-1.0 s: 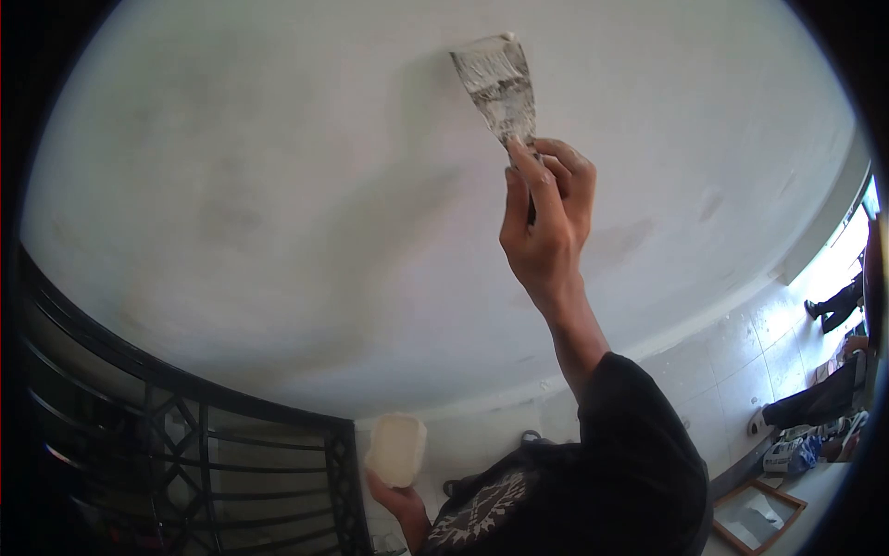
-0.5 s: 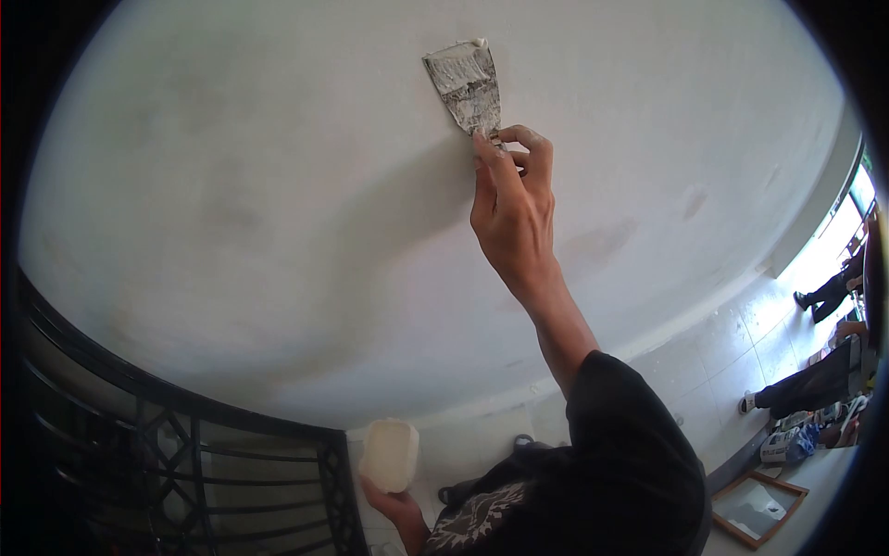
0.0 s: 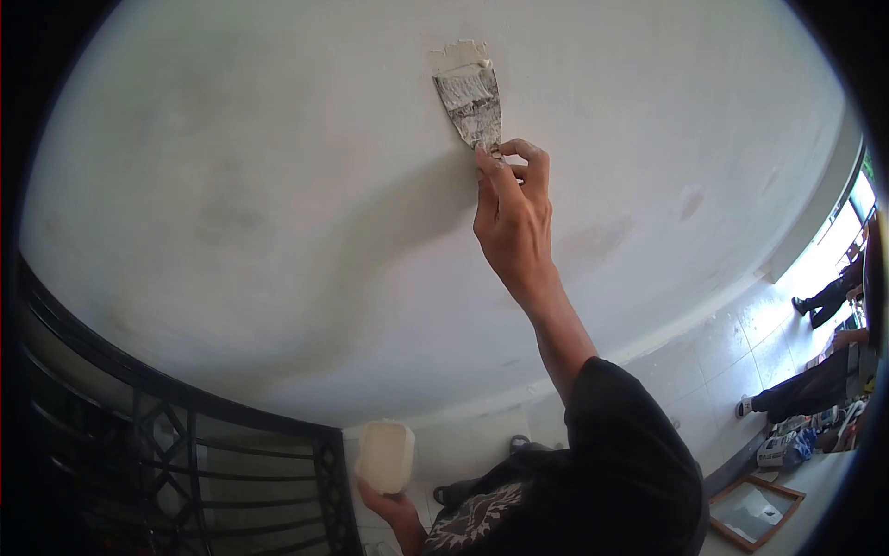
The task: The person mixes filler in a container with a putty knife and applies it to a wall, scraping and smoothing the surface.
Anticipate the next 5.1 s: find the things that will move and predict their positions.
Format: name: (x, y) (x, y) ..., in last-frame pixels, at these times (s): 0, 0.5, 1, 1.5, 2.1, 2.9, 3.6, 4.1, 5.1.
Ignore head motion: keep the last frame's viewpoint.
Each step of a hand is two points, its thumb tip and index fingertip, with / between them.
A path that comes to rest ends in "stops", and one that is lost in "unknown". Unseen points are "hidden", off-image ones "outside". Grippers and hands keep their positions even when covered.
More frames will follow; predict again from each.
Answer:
metal putty knife with black handle: (481, 133) (511, 166) (498, 140) (495, 132) (493, 123) (502, 144) (500, 133) (495, 112) (510, 130)
right hand: (485, 175)/(481, 153) (503, 218)/(523, 187) (515, 166)/(511, 144) (512, 155)/(518, 152) (511, 147)/(518, 142) (518, 166)/(524, 162) (515, 159)/(522, 154) (515, 135)/(516, 126) (531, 157)/(532, 154)

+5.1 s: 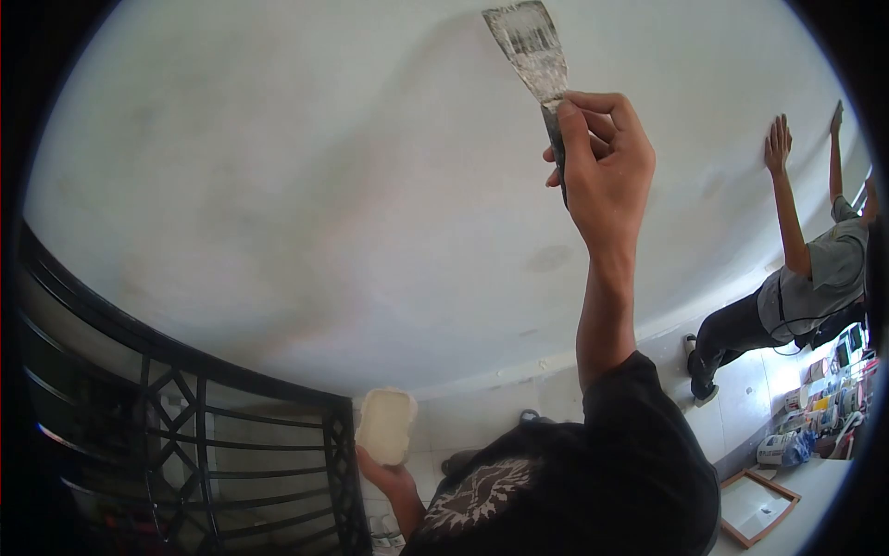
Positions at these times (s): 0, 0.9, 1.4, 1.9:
metal putty knife with black handle: (547, 83) (547, 103) stops
right hand: (566, 108)/(566, 107) (559, 126)/(562, 122) stops

